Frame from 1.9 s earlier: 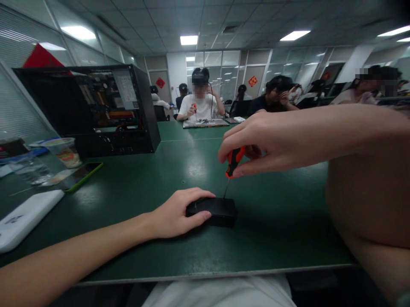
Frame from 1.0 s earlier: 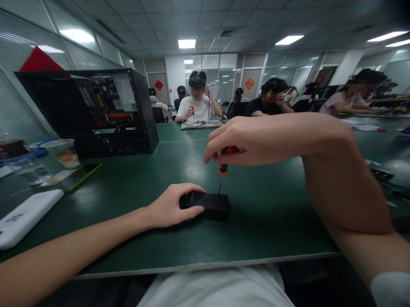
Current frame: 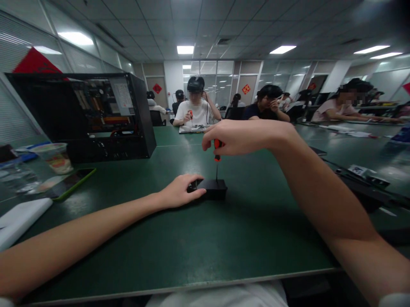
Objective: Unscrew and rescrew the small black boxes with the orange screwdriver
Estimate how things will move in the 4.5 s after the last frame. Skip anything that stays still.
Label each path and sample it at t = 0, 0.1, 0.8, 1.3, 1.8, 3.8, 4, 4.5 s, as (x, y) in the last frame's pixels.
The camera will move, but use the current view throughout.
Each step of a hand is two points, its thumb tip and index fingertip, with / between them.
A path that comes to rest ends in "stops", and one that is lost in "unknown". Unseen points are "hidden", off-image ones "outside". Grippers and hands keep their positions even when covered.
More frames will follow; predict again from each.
orange and black screwdriver: (217, 154) (219, 157) (212, 167) (210, 166) (210, 166) (234, 167) stops
small black box with green circuit board: (210, 191) (210, 192) (211, 192) (210, 193) (211, 193) (202, 196) stops
flat black box lid: (210, 184) (210, 186) (211, 185) (210, 185) (211, 185) (202, 188) stops
left hand: (207, 191)/(206, 181) (206, 192)/(206, 181) (208, 191)/(207, 183) (208, 192)/(207, 184) (208, 191)/(207, 184) (202, 197)/(206, 183) (210, 201)/(215, 188) (209, 201)/(211, 186)
right hand: (219, 150)/(207, 152) (219, 151)/(211, 154) (212, 164)/(211, 169) (211, 162)/(207, 168) (206, 166)/(201, 169) (234, 168)/(240, 172) (233, 168)/(241, 172) (235, 169)/(237, 174)

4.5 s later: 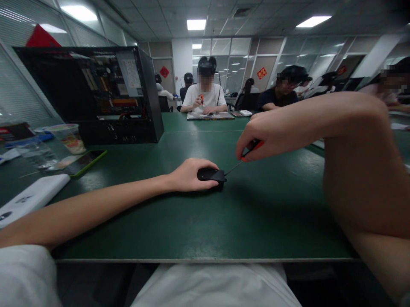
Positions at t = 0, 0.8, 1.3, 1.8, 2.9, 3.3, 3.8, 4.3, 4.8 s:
orange and black screwdriver: (246, 153) (255, 161) (255, 165) (257, 167) (242, 176) (245, 172) (236, 175) stops
flat black box lid: (211, 174) (211, 174) (211, 174) (211, 175) (213, 173) (212, 173) (212, 165) stops
left hand: (218, 185)/(219, 171) (220, 182)/(219, 171) (219, 182)/(219, 172) (219, 183)/(220, 172) (220, 181)/(220, 171) (220, 182)/(220, 171) (213, 174)/(218, 158) (214, 175)/(220, 164) (215, 174)/(219, 165)
right hand: (249, 153)/(250, 159) (251, 168)/(246, 172) (251, 169)/(246, 167) (254, 171)/(249, 169) (236, 180)/(238, 182) (238, 179)/(236, 176) (232, 180)/(228, 175) (232, 180)/(229, 175) (234, 178)/(231, 176)

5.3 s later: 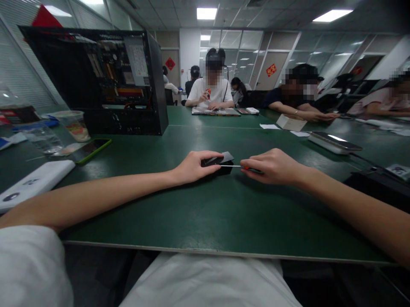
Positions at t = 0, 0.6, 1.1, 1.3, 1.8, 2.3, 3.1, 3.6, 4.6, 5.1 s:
orange and black screwdriver: (249, 169) (239, 172) (237, 172) (238, 172) (235, 172) (237, 172) (237, 171) (236, 159) (212, 173) (201, 181)
small black box with green circuit board: (218, 167) (217, 167) (216, 168) (215, 169) (214, 171) (215, 170) (215, 169) (215, 168) (215, 172) (293, 126)
flat black box lid: (218, 159) (218, 159) (216, 160) (216, 161) (214, 161) (215, 161) (213, 151) (196, 156) (201, 159) (206, 162)
left hand: (220, 167)/(224, 156) (220, 169)/(224, 157) (221, 170)/(226, 158) (221, 170)/(226, 158) (213, 157)/(222, 157) (206, 174)/(226, 156) (207, 149)/(212, 147) (201, 157)/(207, 155) (201, 161)/(208, 161) (210, 166)/(210, 160)
right hand: (245, 171)/(242, 168) (233, 177)/(231, 172) (233, 173)/(233, 170) (231, 175)/(230, 170) (233, 177)/(231, 172) (233, 176)/(231, 172) (233, 175)/(230, 170) (236, 164)/(229, 157) (217, 181)/(214, 166) (292, 130)/(300, 122)

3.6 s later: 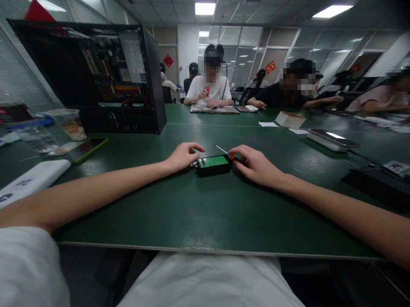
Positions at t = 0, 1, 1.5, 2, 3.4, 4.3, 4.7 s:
orange and black screwdriver: (234, 157) (211, 172) (200, 179) stops
small black box with green circuit board: (213, 166) (214, 170) (293, 123) (339, 156) (334, 153) stops
flat black box lid: (195, 154) (200, 158) (205, 161) (205, 163) (214, 161) (273, 126) (333, 135)
left hand: (200, 155)/(206, 153) (200, 159)/(207, 159) (209, 164)/(209, 158) (209, 169)/(210, 162) (211, 167)/(222, 166) (212, 165)/(216, 163) (209, 164)/(216, 165)
right hand: (235, 162)/(228, 156) (216, 179)/(213, 164) (292, 127)/(300, 120) (331, 152)/(348, 149) (217, 170)/(225, 170) (269, 143)/(267, 139) (332, 144)/(335, 147)

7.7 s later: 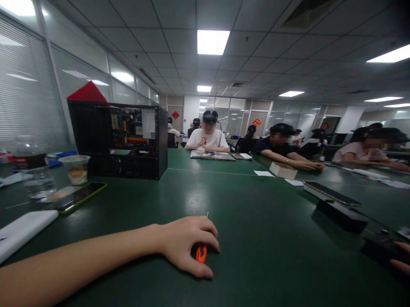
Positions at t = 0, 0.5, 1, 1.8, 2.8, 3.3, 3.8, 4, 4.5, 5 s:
orange and black screwdriver: (202, 247) (203, 245) (198, 228) (198, 228) (208, 263) (232, 226) (258, 206) (265, 208) (260, 214) (241, 206)
small black box: hidden hidden (289, 228) (213, 235) (228, 262) (225, 250) (224, 243) (221, 241) stops
left hand: (210, 292)/(221, 256) (211, 285)/(213, 255) (212, 245)/(202, 229) (211, 235)/(215, 226) (227, 297)/(234, 252) (223, 251)/(225, 220) (217, 227)/(221, 216) (213, 218)/(215, 215) (223, 260)/(221, 214) (231, 260)/(218, 212)

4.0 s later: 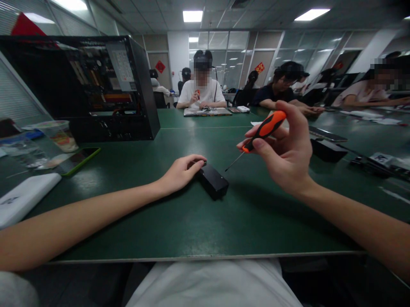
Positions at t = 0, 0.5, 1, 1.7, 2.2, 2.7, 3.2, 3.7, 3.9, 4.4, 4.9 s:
orange and black screwdriver: (254, 140) (248, 147) (231, 144) (230, 150) (229, 146) (216, 142) stops
left hand: (205, 163)/(208, 161) (215, 191)/(213, 160) (221, 190)/(210, 158) (217, 191)/(213, 160) stops
right hand: (254, 143)/(271, 104) (248, 149)/(260, 113) (219, 141)/(225, 129) (231, 149)/(208, 147) (227, 145)/(221, 148) (215, 142)/(212, 148) (213, 142)/(210, 147) (212, 142)/(210, 148) (208, 145)/(211, 149) (206, 144)/(196, 147) (208, 144)/(195, 144)

